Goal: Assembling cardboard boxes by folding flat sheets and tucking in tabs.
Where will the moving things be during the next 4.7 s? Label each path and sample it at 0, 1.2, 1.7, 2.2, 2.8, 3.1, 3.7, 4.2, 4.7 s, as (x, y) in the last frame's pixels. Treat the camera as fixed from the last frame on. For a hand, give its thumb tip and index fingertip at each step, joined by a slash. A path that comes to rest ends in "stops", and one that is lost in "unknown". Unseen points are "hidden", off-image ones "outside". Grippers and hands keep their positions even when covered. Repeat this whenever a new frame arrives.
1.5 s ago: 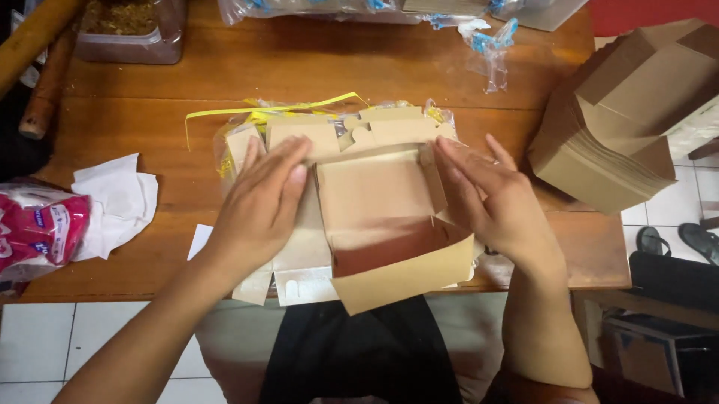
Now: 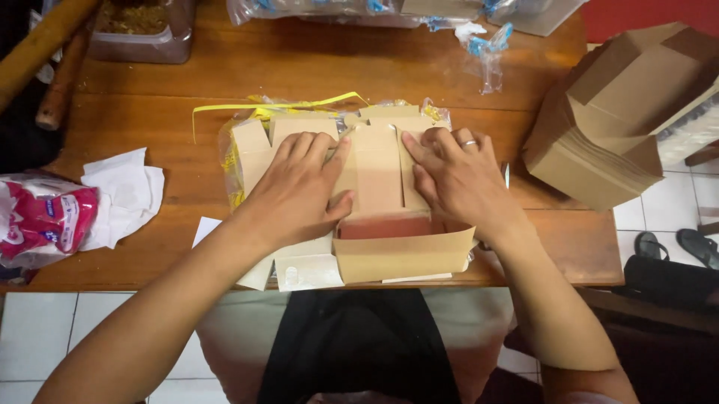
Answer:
folded brown cardboard box: (388, 202) (388, 199) (437, 197) (427, 163) (452, 177) (621, 166) (671, 115) (657, 156) (635, 172)
left hand: (351, 198)/(346, 147) (360, 158)/(361, 124) (351, 175)/(372, 162) (368, 195)/(323, 216) (393, 171)/(391, 153) (543, 195)/(532, 136) (599, 108)/(600, 70) (595, 145)/(573, 131) (558, 146)/(565, 124)
right hand: (416, 174)/(407, 149) (420, 177)/(434, 128) (514, 185)/(499, 192) (466, 199)/(481, 207) (509, 198)/(503, 203) (658, 192)/(640, 214) outside (705, 201)/(712, 179) (679, 212)/(671, 189)

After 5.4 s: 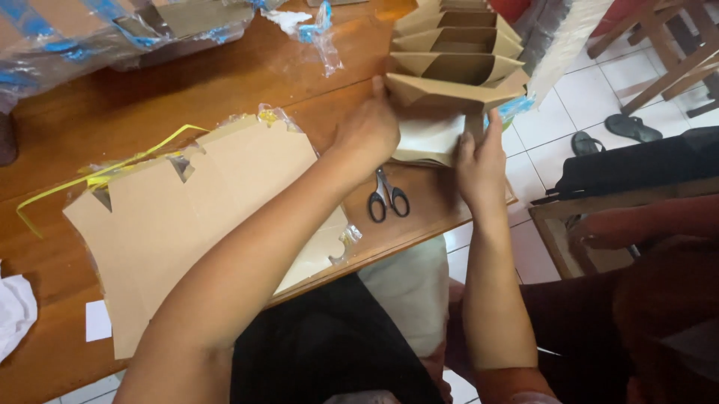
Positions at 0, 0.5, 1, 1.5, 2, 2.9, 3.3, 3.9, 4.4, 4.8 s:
folded brown cardboard box: (444, 118) (440, 116) (425, 90) (443, 95) (448, 111) (419, 95) (420, 109) (387, 48) stops
stack of nested cardboard boxes: (449, 84) (443, 87) (422, 111) (440, 113) (447, 122) (412, 111) (413, 103) (393, 81) stops
left hand: (378, 119)/(374, 71) (427, 111)/(372, 19) (392, 32)/(333, 45) (423, 40)/(400, 33) (440, 68)/(414, 67) (383, 75)/(347, 67) (385, 135)/(346, 109) (373, 251)/(354, 204) (188, 294)/(145, 278) (174, 305)/(140, 279)
right hand: (473, 129)/(489, 107) (467, 128)/(471, 109) (461, 134)/(453, 106) (534, 97)/(512, 60) (523, 42)/(505, 24) (443, 102)/(452, 115) (453, 99)/(447, 90) (426, 145)/(468, 108) (331, 247)/(345, 188) (295, 263)/(299, 209)

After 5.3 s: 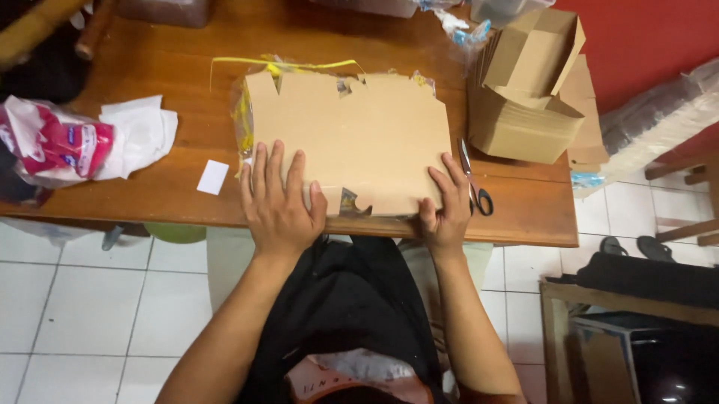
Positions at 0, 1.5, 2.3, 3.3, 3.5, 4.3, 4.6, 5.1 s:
flat die-cut cardboard sheet: (348, 146) (348, 146) (348, 146) (348, 146) (348, 146) (343, 131) (344, 126) (350, 133)
left hand: (316, 187)/(302, 156) (318, 184)/(310, 158) (323, 178)/(316, 154) (316, 174)/(308, 148) (322, 174)/(311, 145) (295, 183)/(300, 173) (297, 172)/(303, 168) (300, 178)/(282, 127)
right hand: (425, 204)/(431, 171) (385, 214)/(423, 174) (390, 214)/(423, 173) (390, 210)/(424, 167) (390, 214)/(422, 170) (330, 203)/(325, 163) (322, 179)/(323, 169) (324, 177)/(331, 130)

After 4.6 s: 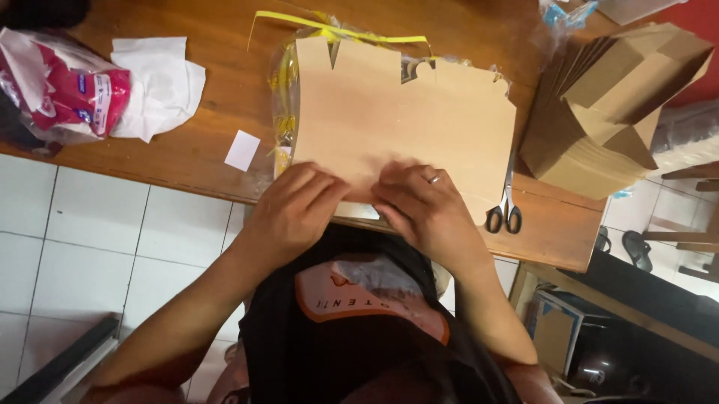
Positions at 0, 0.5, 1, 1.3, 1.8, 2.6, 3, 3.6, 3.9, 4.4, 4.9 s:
left hand: (345, 191)/(351, 187) (342, 185)/(333, 129) (350, 177)/(295, 90) (347, 180)/(295, 87) (341, 167)/(291, 75) (359, 79)/(360, 53) (361, 81)/(356, 54) (361, 129)/(359, 103) (325, 84)/(336, 50) (320, 98)/(318, 77) (326, 108)/(317, 69)
right hand: (370, 206)/(373, 193) (367, 186)/(386, 134) (365, 186)/(398, 92) (364, 188)/(396, 94) (372, 170)/(394, 83) (378, 94)/(399, 46) (382, 105)/(395, 40) (372, 117)/(372, 96) (367, 122)/(371, 95) (351, 118)/(339, 96) (340, 114)/(329, 92)

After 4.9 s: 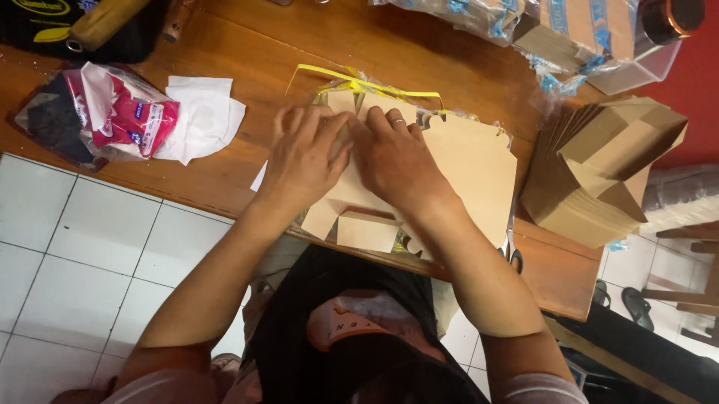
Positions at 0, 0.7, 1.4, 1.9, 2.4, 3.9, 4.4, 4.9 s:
left hand: (350, 147)/(347, 114) (325, 189)/(338, 158) (313, 233)/(322, 216) (325, 217)/(330, 200) (328, 205)/(313, 166) (357, 161)/(359, 145) (355, 159)/(353, 113) (369, 213)/(372, 191)
right hand: (362, 153)/(354, 134) (350, 228)/(367, 152) (359, 231)/(369, 156) (361, 229)/(367, 160) (362, 230)/(368, 160) (359, 224)/(366, 164) (441, 174)/(470, 136) (449, 180)/(478, 136)

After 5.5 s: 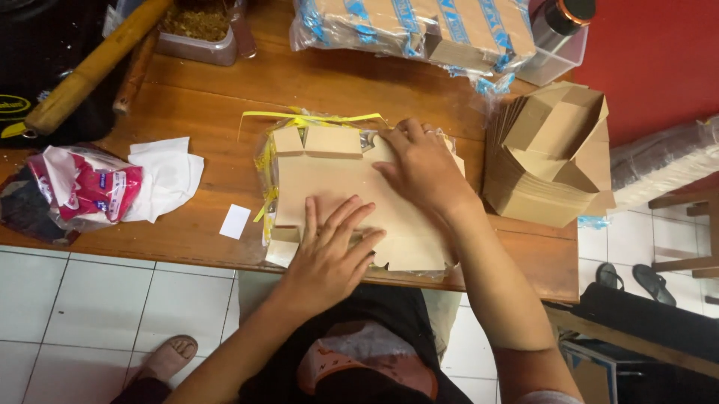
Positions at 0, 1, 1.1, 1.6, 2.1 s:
left hand: (370, 254)/(384, 234) (367, 250)/(378, 216) (368, 251)/(374, 218) (367, 253)/(369, 223) (371, 257)/(384, 244)
right hand: (380, 167)/(381, 133) (369, 191)/(374, 166) (366, 189)/(374, 164) (367, 192)/(377, 163) (387, 243)/(395, 202)

